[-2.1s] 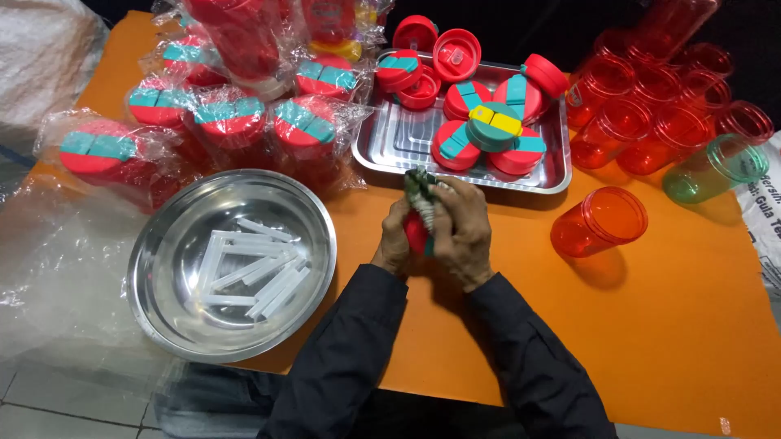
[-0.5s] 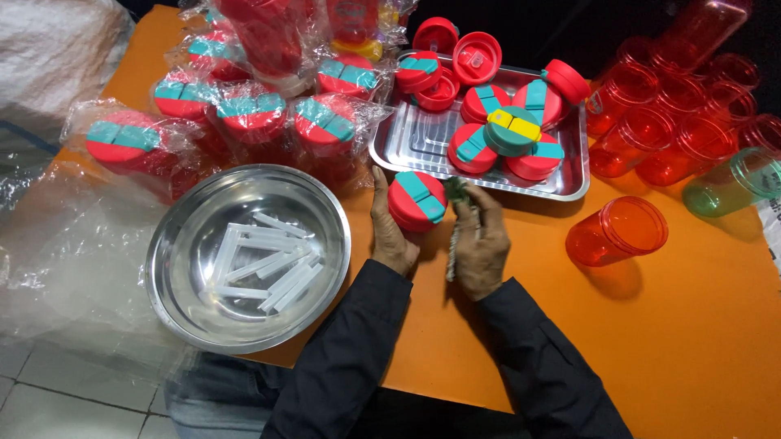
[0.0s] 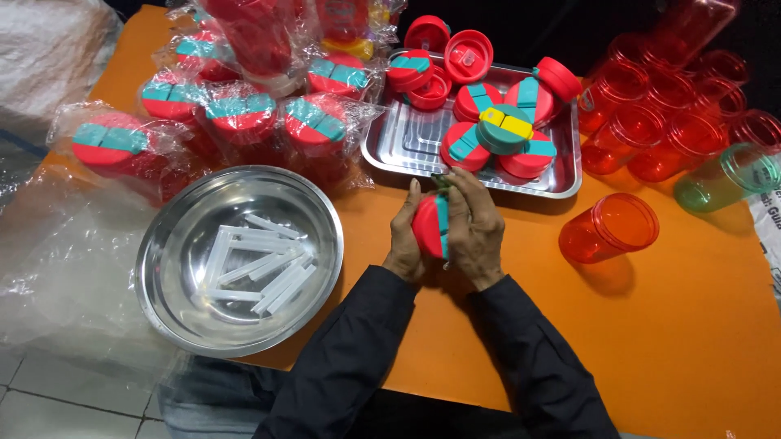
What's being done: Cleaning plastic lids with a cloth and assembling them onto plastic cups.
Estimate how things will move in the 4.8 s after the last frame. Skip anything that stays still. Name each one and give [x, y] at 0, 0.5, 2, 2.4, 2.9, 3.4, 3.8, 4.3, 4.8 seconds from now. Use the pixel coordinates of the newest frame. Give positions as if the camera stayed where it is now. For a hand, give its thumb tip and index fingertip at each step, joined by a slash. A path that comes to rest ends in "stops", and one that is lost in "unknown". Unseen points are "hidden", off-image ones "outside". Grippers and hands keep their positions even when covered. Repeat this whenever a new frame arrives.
red lid with teal flip tabs: [433, 226] [423, 234] [423, 191] [432, 220] [415, 194] [434, 223] [452, 225] [462, 235] [450, 236]
green and white patterned cloth: [442, 184] [419, 199] [408, 206] [458, 216] [408, 213] [446, 254] [518, 293] [585, 320] [598, 320]
left hand: [414, 181]/[454, 187] [426, 191]/[457, 191] [399, 181]/[415, 196] [413, 181]/[441, 191] [395, 183]/[423, 182] [436, 195]/[442, 191] [475, 233]/[456, 203] [485, 262]/[468, 201] [311, 293]/[308, 247]
right hand: [446, 193]/[443, 178] [426, 208]/[419, 192] [416, 221]/[408, 199] [470, 193]/[460, 175] [409, 234]/[408, 206] [457, 215]/[454, 200] [521, 277]/[523, 263] [617, 310]/[618, 294] [443, 291]/[430, 279]

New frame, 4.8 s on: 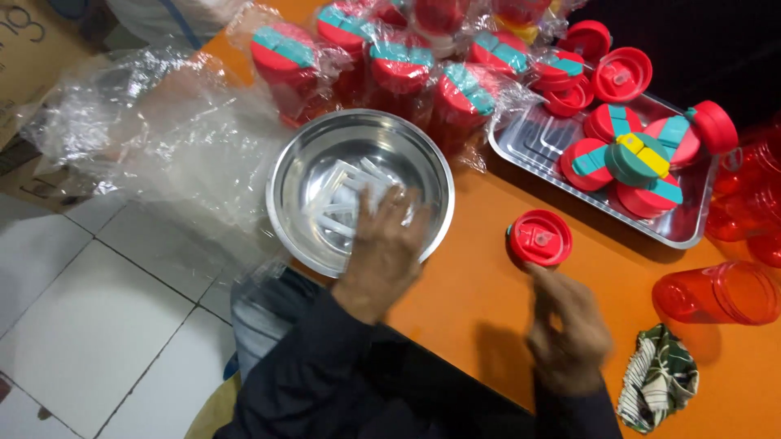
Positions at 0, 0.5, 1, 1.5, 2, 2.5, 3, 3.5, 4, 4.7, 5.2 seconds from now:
translucent plastic straw: hidden hidden [394, 156] [621, 196] [587, 209] [571, 214] [566, 212] [561, 217] stops
left hand: [407, 243]/[427, 200] [368, 234]/[376, 187] [369, 214]/[383, 173] [571, 295]/[555, 212] [553, 254]/[552, 209] [542, 233]/[549, 221] [539, 232]/[543, 225] stops
right hand: [540, 287]/[533, 270] [401, 199]/[395, 185] [410, 184]/[410, 166] [603, 205]/[612, 201] [569, 213]/[572, 205] [556, 217]/[559, 207] [551, 219]/[554, 206] [550, 223]/[553, 216] [544, 223]/[555, 227] stops

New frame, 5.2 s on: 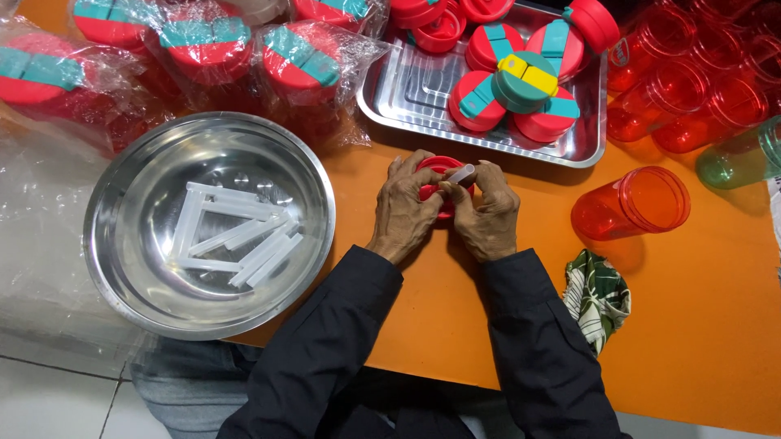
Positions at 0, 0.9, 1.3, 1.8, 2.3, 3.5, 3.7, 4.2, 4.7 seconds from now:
red lid with teal flip tabs: [442, 187] [438, 187] [440, 187] [433, 178] [412, 174] [426, 175] [425, 178] [435, 187] [430, 175]
green and white patterned cloth: [598, 298] [598, 298] [598, 298] [550, 291] [473, 226] [484, 145] [450, 168] [475, 154] [492, 142]
translucent plastic straw: [459, 177] [453, 175] [446, 176] [444, 152] [433, 134] [453, 163] [477, 147] [445, 178] [455, 165]
left hand: [443, 192]/[447, 181] [442, 201]/[439, 161] [454, 223]/[427, 154] [456, 209]/[411, 149] [418, 171]/[403, 148] [446, 190]/[411, 149] [413, 160]/[419, 159] [407, 150]/[436, 167] [460, 210]/[413, 144]
right hand: [444, 181]/[453, 181] [443, 182]/[455, 164] [490, 243]/[513, 219] [547, 321]/[565, 289] [468, 237]/[474, 218] [486, 182]/[475, 154] [469, 193]/[452, 169] [483, 183]/[466, 161] [495, 179]/[483, 150]

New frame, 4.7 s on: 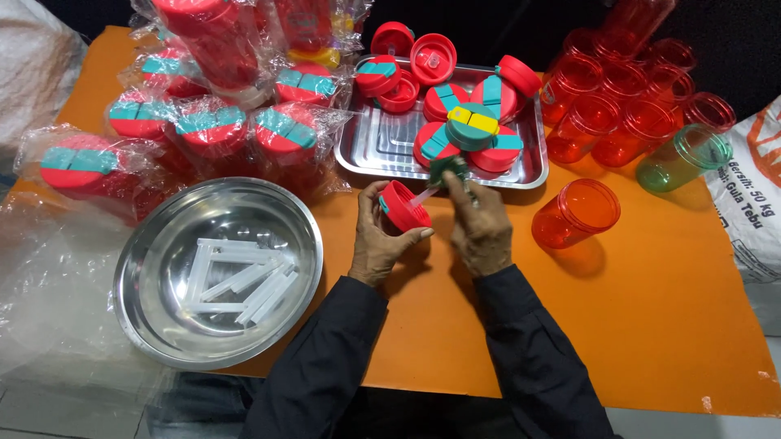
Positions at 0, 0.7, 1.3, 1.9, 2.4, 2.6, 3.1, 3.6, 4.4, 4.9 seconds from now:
red lid with teal flip tabs: [404, 207] [411, 219] [413, 211] [406, 205] [407, 207] [408, 208] [409, 212] [402, 219] [389, 205] [388, 212]
green and white patterned cloth: [449, 173] [444, 179] [467, 201] [453, 210] [432, 182] [429, 189] [436, 178] [434, 235] [497, 287] [571, 292]
translucent plastic straw: [423, 196] [425, 208] [446, 193] [434, 181] hidden hidden hidden [434, 200] [419, 182] [423, 199]
left hand: [432, 233]/[386, 183] [388, 193]/[412, 203] [412, 214]/[401, 182] [394, 202]/[397, 187] [410, 213]/[393, 185] [438, 233]/[393, 179] [430, 227]/[398, 188] [379, 192]/[405, 195] [377, 198]/[381, 193] [377, 204]/[383, 192]
right hand: [458, 203]/[443, 181] [451, 203]/[439, 185] [464, 195]/[457, 182] [454, 195]/[446, 189] [448, 203]/[438, 187] [449, 206]/[437, 191] [449, 201]/[441, 186] [426, 216]/[424, 204] [499, 270]/[503, 259] [557, 232]/[651, 190]

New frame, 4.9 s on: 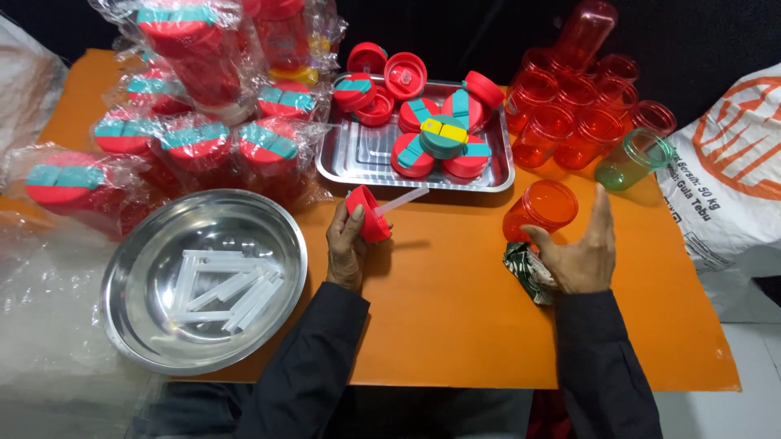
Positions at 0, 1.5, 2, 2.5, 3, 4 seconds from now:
red lid with teal flip tabs: [367, 215] [398, 202] [395, 202] [392, 204] [394, 202] [398, 199]
transparent red plastic cup: [539, 213] hidden hidden hidden hidden [390, 225]
left hand: [357, 207]/[363, 196] [417, 232]/[394, 170] [422, 232]/[376, 172] [418, 236]/[370, 171] [417, 235]/[376, 177] [428, 223]/[382, 183]
right hand: [524, 226]/[603, 184] [375, 242]/[422, 184] [380, 249]/[418, 189] [389, 254]/[419, 189] [378, 235]/[397, 162] [399, 239]/[384, 170]

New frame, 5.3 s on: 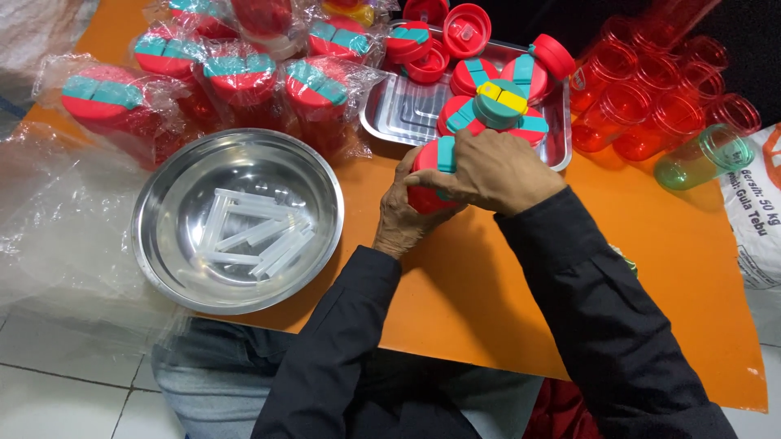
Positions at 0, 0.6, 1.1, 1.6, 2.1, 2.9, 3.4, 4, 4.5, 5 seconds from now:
red lid with teal flip tabs: [438, 167] [439, 168] [441, 174] [445, 173] [440, 173] [443, 173] [445, 176] [449, 177] [518, 182] [541, 175]
transparent red plastic cup: [425, 200] [427, 201] [424, 199] [424, 200] [418, 195] [422, 200] [422, 201] [461, 210] [488, 217] [509, 206]
left hand: [466, 203]/[423, 146] [463, 207]/[417, 146] [464, 207]/[416, 145] [468, 207]/[416, 147] [463, 210]/[415, 147] [463, 211]/[414, 146] [460, 211]/[410, 150] [450, 210]/[412, 154] [473, 248]/[473, 186] [470, 247]/[463, 218]
right hand: [432, 188]/[459, 145] [418, 184]/[463, 154] [434, 200]/[432, 145] [441, 219]/[426, 126] [420, 210]/[447, 140] [431, 219]/[425, 124] [430, 215]/[451, 122] [418, 214]/[482, 147] [485, 202]/[536, 172] [495, 208]/[544, 189]

